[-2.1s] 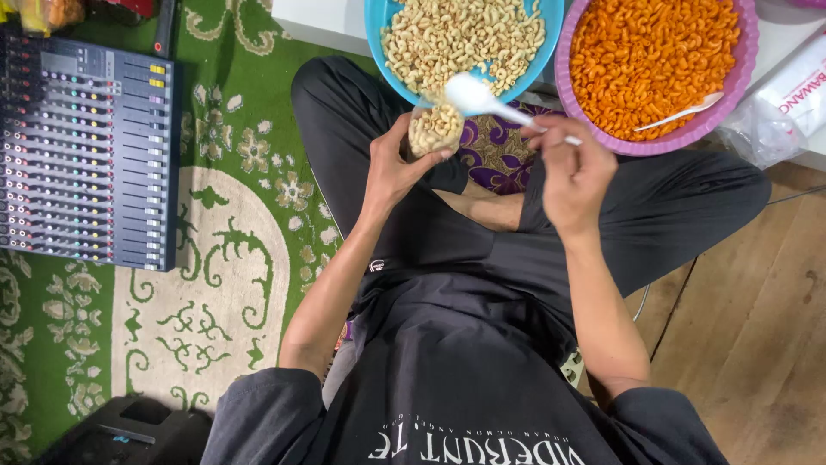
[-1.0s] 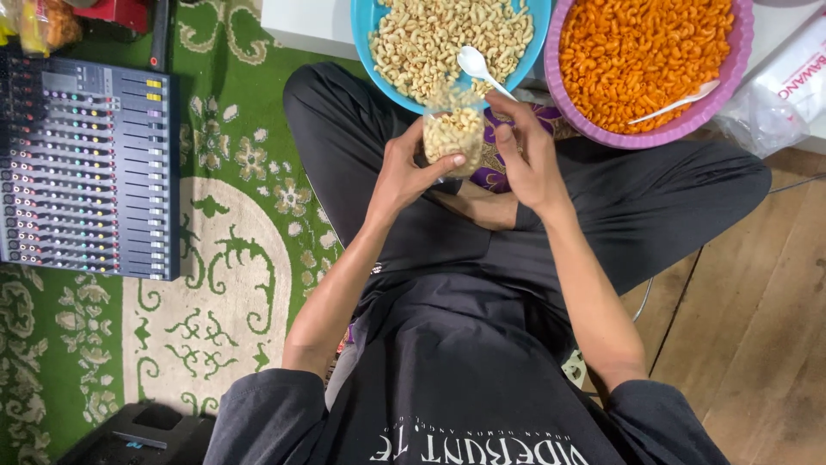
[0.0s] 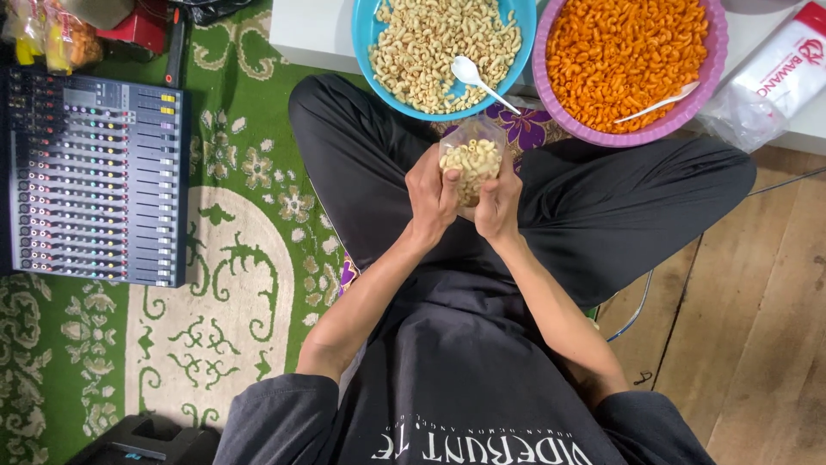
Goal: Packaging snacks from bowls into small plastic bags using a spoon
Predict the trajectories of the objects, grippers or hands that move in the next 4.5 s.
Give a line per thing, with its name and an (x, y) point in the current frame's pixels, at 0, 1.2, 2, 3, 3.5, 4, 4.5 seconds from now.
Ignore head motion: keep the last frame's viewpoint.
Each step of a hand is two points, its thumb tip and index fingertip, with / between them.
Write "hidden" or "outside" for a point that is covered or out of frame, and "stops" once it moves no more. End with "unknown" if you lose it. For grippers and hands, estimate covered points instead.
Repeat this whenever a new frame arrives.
small clear bag of pale snacks: (471, 160) (481, 174) (494, 179) (502, 189) (497, 207) (486, 208) (481, 194)
left hand: (454, 173)/(458, 149) (465, 190)/(470, 161) (454, 201)/(480, 153) (446, 213)/(467, 150) (456, 225)/(474, 169) (487, 243)/(481, 172) (504, 244)/(473, 158)
right hand: (499, 190)/(483, 141) (494, 198)/(489, 159) (512, 209)/(508, 165) (529, 207)/(519, 159) (531, 245)/(506, 149) (514, 253)/(516, 154) (511, 226)/(512, 145)

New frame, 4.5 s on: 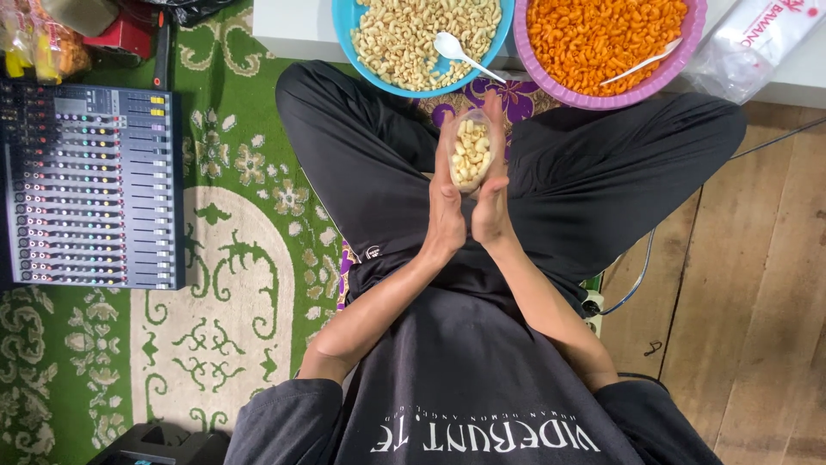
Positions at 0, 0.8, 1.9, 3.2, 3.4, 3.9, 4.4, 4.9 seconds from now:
small clear bag of pale snacks: (471, 151) (434, 118) (453, 112) (452, 91) (457, 90) (470, 90) (469, 88) (484, 68)
left hand: (497, 199)/(461, 119) (398, 102)/(449, 77) (449, 140)/(442, 91) (447, 118)/(435, 68) (451, 126)/(441, 76) (462, 124)/(450, 80) (461, 117)/(449, 75) (478, 99)/(466, 43)
right hand: (503, 176)/(498, 99) (458, 158)/(471, 112) (473, 154)/(472, 125) (471, 133)/(487, 80) (470, 130)/(477, 81) (477, 129)/(491, 86) (471, 125)/(480, 81) (495, 104)/(504, 63)

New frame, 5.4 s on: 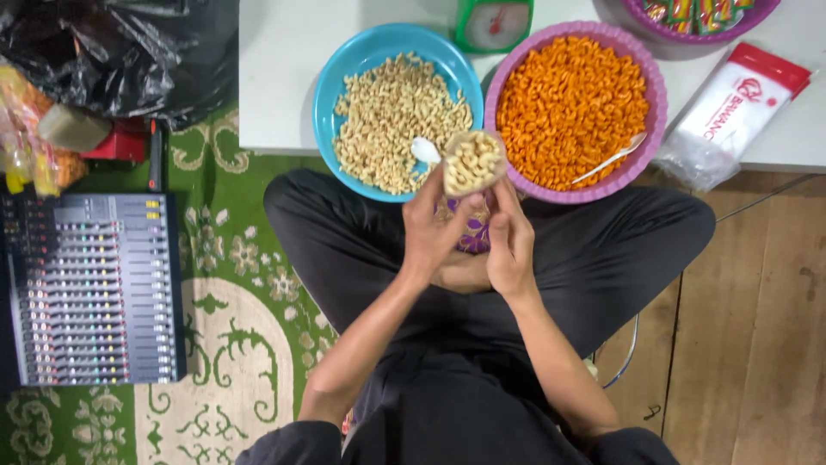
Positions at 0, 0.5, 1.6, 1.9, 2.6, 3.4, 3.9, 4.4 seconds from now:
small clear bag of pale snacks: (472, 164) (522, 12) outside outside outside outside outside hidden
left hand: (479, 197)/(449, 151) (500, 73)/outside outside outside outside (432, 171)/(455, 128) (469, 241)/(457, 211) (435, 258)/(405, 233)
right hand: (501, 214)/(493, 167) (576, 63)/outside outside outside outside (486, 165)/(490, 127) (474, 233)/(467, 193) (458, 271)/(450, 231)

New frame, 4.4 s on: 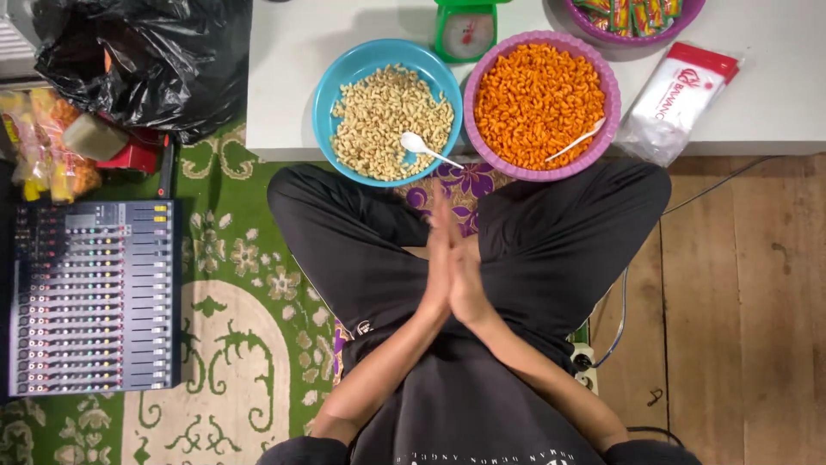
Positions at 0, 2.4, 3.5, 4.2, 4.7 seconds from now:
small clear bag of pale snacks: hidden hidden outside (459, 4) (442, 197)
left hand: (426, 239)/(398, 217) (448, 244)/(429, 215) outside outside (448, 199)/(431, 160)
right hand: (445, 238)/(437, 208) (465, 225)/(462, 199) outside outside (484, 181)/(469, 168)

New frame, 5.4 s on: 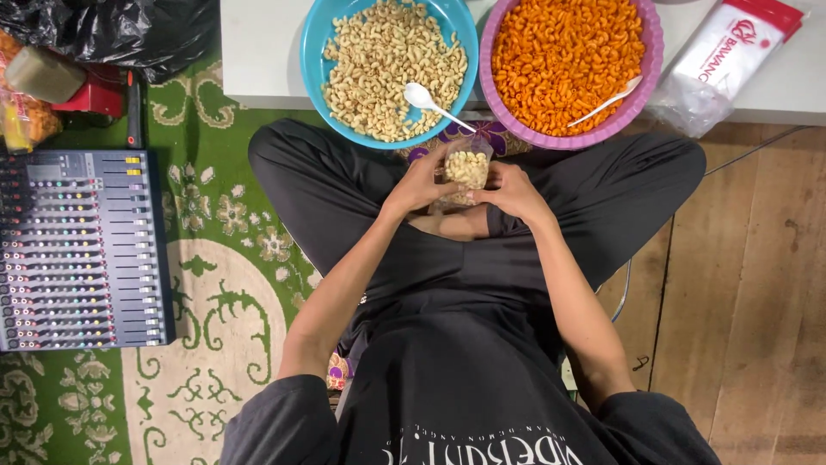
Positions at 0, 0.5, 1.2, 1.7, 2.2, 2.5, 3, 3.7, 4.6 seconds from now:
green and red sauce sachet: hidden hidden hidden hidden outside outside outside outside (580, 69)
left hand: (464, 188)/(465, 140) (467, 173)/(450, 135) (486, 156)/(493, 146) outside outside outside outside outside (547, 73)/(543, 73)
right hand: (463, 197)/(469, 173) (469, 183)/(483, 166) (511, 158)/(516, 141) (671, 13)/(673, 4) outside outside outside outside (606, 78)/(606, 69)

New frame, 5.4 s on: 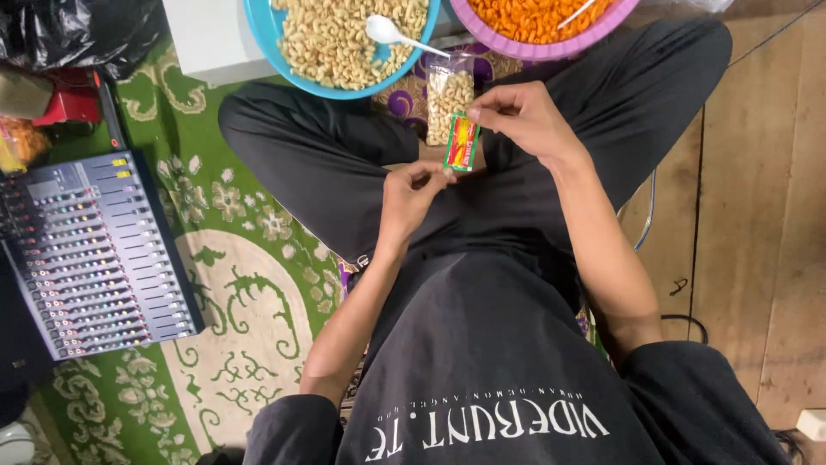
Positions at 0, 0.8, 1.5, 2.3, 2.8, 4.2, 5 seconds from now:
green and red sauce sachet: (462, 142) (465, 183) (457, 157) (467, 154) (489, 102) (499, 94) (483, 97)
left hand: (446, 174)/(454, 175) (436, 197)/(443, 194) (430, 164)/(435, 163) (449, 176)/(453, 178) (428, 102)/(432, 76) (432, 112)/(435, 109) (432, 111)/(434, 109)
right hand: (468, 113)/(466, 114) (498, 164)/(488, 170) (484, 145)/(482, 144) (471, 137)/(466, 131) (504, 88)/(504, 86) (518, 82)/(516, 79) (507, 107)/(504, 96)

